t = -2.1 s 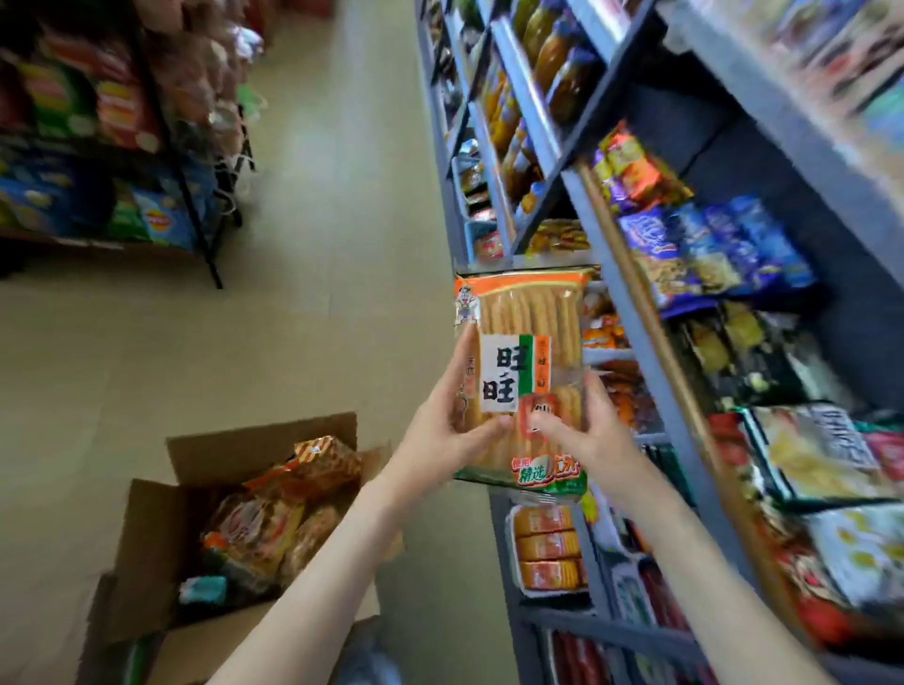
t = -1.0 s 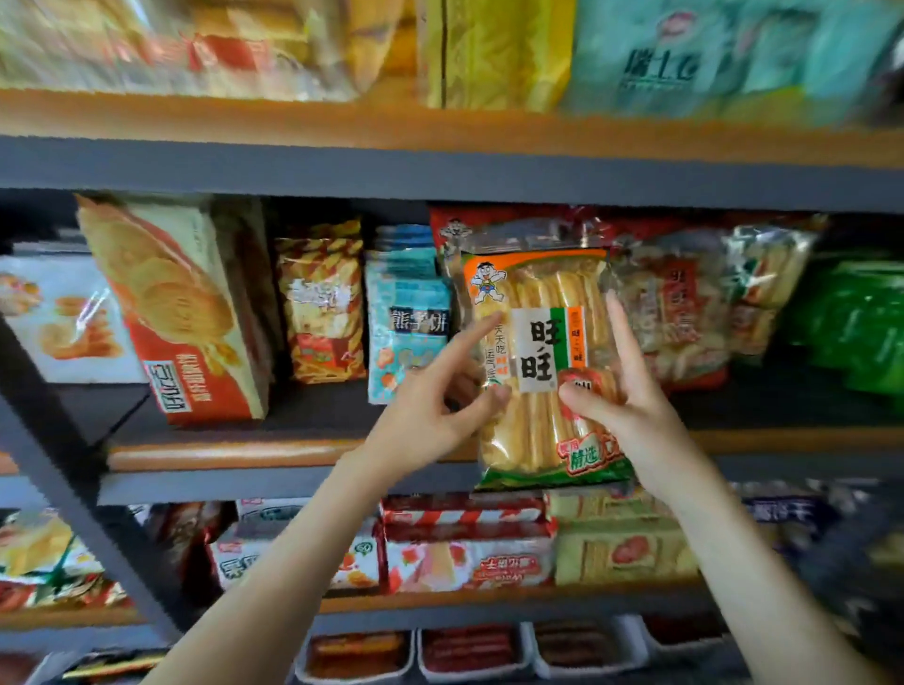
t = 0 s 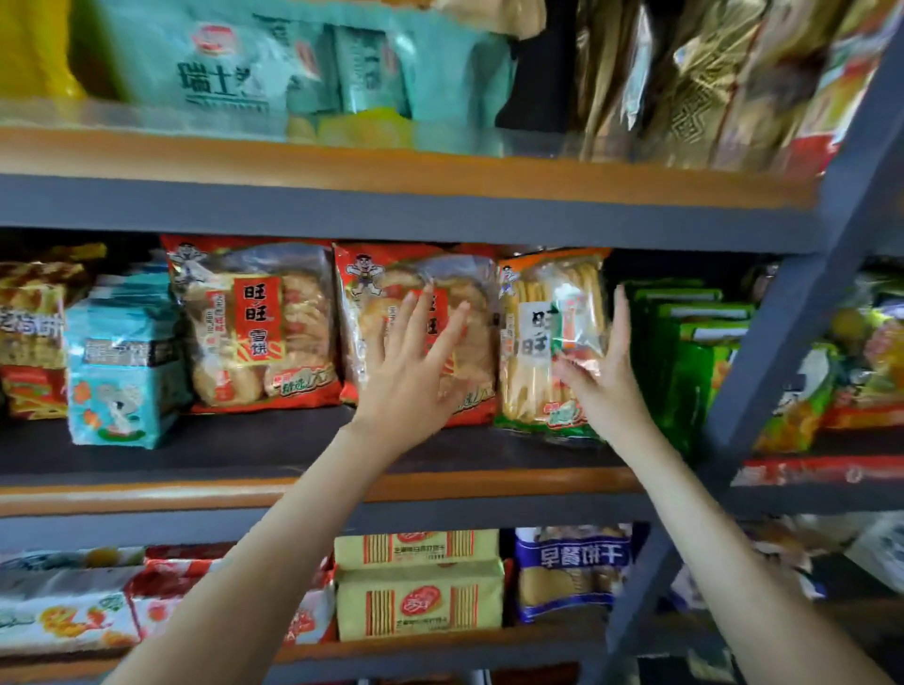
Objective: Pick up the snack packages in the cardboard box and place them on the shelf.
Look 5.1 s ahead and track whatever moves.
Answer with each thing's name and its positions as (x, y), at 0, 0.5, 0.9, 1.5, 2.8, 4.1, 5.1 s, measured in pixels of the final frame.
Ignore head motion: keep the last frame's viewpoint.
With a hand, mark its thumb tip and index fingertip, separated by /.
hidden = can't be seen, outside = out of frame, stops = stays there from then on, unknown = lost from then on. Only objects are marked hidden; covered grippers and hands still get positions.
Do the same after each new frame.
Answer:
orange and green rice cracker pack: (554, 343) (553, 328) (534, 325) (500, 344) stops
left hand: (472, 376)/(459, 304) (444, 393)/(442, 308) (446, 392)/(439, 315) (202, 561)/(219, 525) unknown
right hand: (556, 359)/(612, 280) (545, 348)/(603, 285) (508, 363)/(563, 282) (221, 547)/(210, 507) outside outside outside

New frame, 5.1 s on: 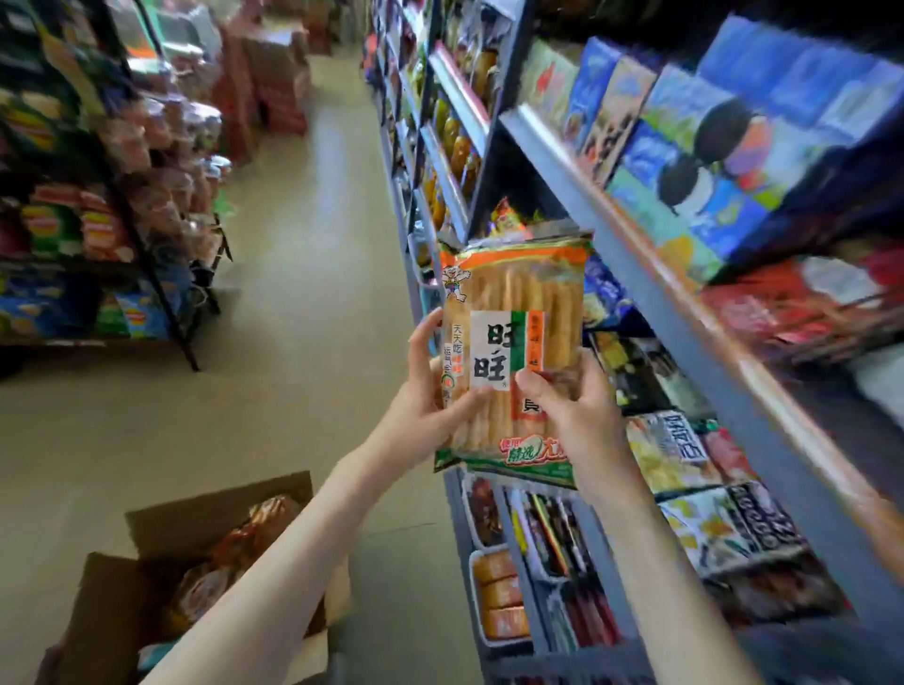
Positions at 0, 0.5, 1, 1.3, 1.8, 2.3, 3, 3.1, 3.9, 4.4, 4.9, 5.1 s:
orange and green rice cracker pack: (514, 356) outside hidden hidden hidden hidden hidden hidden hidden hidden hidden hidden
left hand: (492, 385)/(450, 309) outside/(877, 375) outside unknown
right hand: (518, 373)/(531, 348) outside unknown

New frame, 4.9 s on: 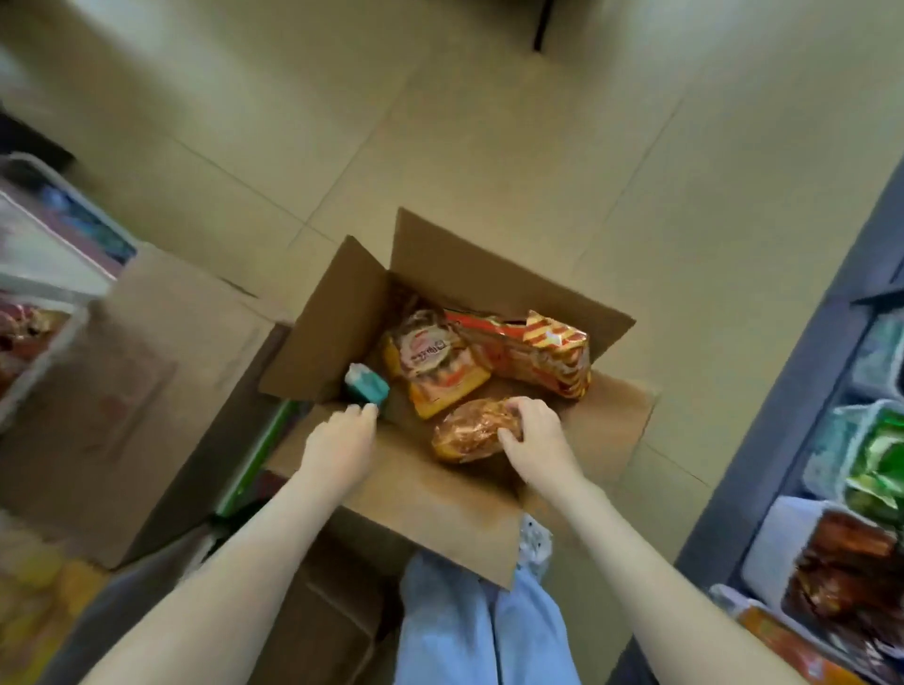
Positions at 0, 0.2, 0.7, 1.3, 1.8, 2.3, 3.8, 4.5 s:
teal bear biscuit pack: (366, 383) (367, 380) (396, 392) outside hidden hidden hidden hidden
left hand: (364, 430)/(373, 396) (372, 411)/(381, 381) (377, 407)/(378, 379) unknown
right hand: (501, 427)/(503, 402) (448, 404)/(444, 382) (435, 391)/(431, 360) unknown

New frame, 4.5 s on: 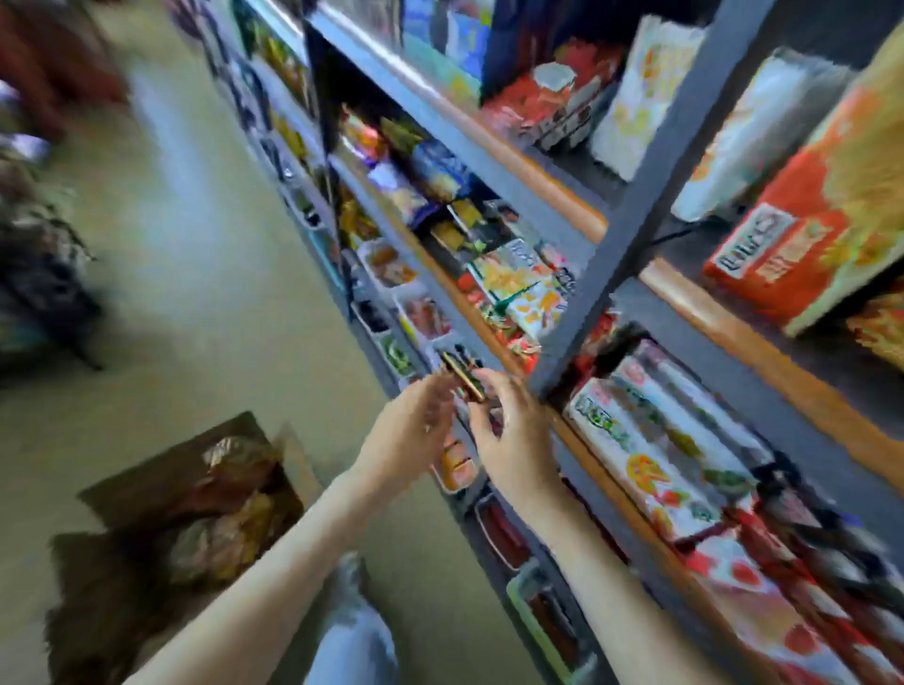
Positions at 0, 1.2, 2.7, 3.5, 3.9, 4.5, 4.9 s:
yellow soft bread bag: (247, 525) (244, 530) (390, 195) (809, 365) outside hidden hidden
left hand: (446, 405)/(455, 388) (230, 543)/(211, 541) (350, 211)/(278, 80) (770, 338)/(867, 142) outside unknown
right hand: (475, 400)/(475, 375) (241, 510)/(235, 515) (426, 164)/(488, 86) outside unknown

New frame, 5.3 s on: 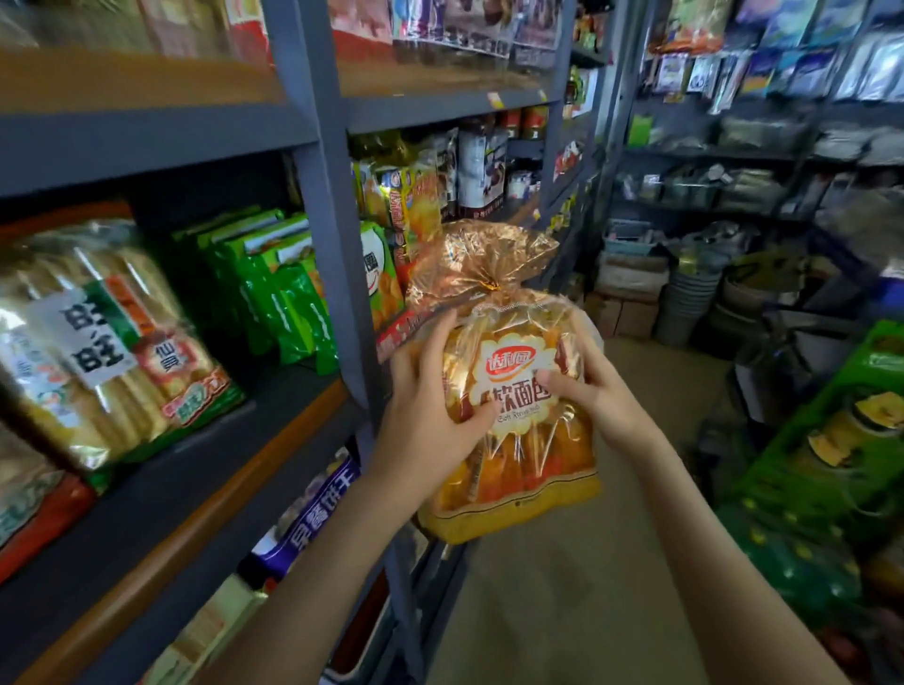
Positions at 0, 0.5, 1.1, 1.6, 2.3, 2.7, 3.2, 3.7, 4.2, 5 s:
yellow soft bread bag: (508, 398) (537, 275) (499, 235) (493, 254) (481, 194) (459, 182) (452, 188) stops
row of green wheat ring snack packs: (304, 290) (304, 290) (304, 290) (304, 290) (304, 290) (304, 290) (304, 290) (304, 290) (319, 297) (326, 295)
left hand: (505, 401)/(464, 308) (550, 261)/(521, 194) (517, 218)/(489, 169) (518, 224)/(494, 182) (511, 195)/(483, 147) (492, 200)/(477, 163) (478, 214)/(464, 183) (408, 285)/(382, 241) (353, 313)/(357, 226) (383, 289)/(358, 239)
right hand: (533, 375)/(549, 312) (566, 245)/(570, 201) (526, 202)/(521, 171) (531, 203)/(515, 181) (513, 173)/(512, 134) (494, 158)/(496, 117) (486, 182)/(509, 127) (410, 265)/(394, 194) (375, 300)/(327, 261) (387, 286)/(345, 227)

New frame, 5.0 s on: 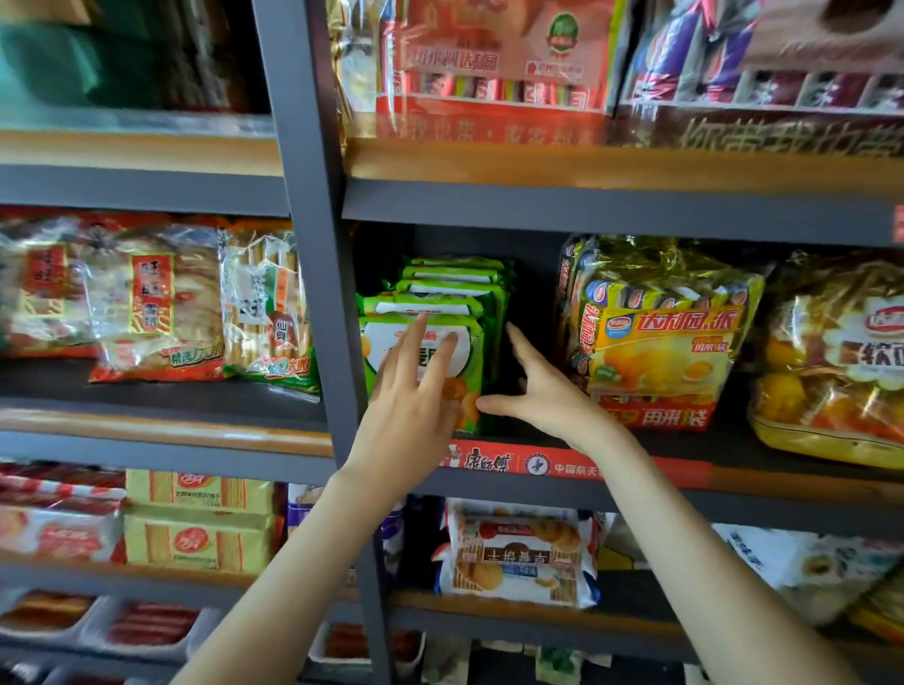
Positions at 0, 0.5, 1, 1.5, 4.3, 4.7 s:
left hand: (454, 397)/(451, 331) (465, 400)/(451, 309) (457, 399)/(451, 309) (468, 377)/(452, 278) unknown
right hand: (472, 400)/(507, 316) (466, 416)/(488, 293) (465, 415)/(484, 291) (455, 384)/(464, 278) (461, 280)/(468, 256) (447, 276)/(465, 249)

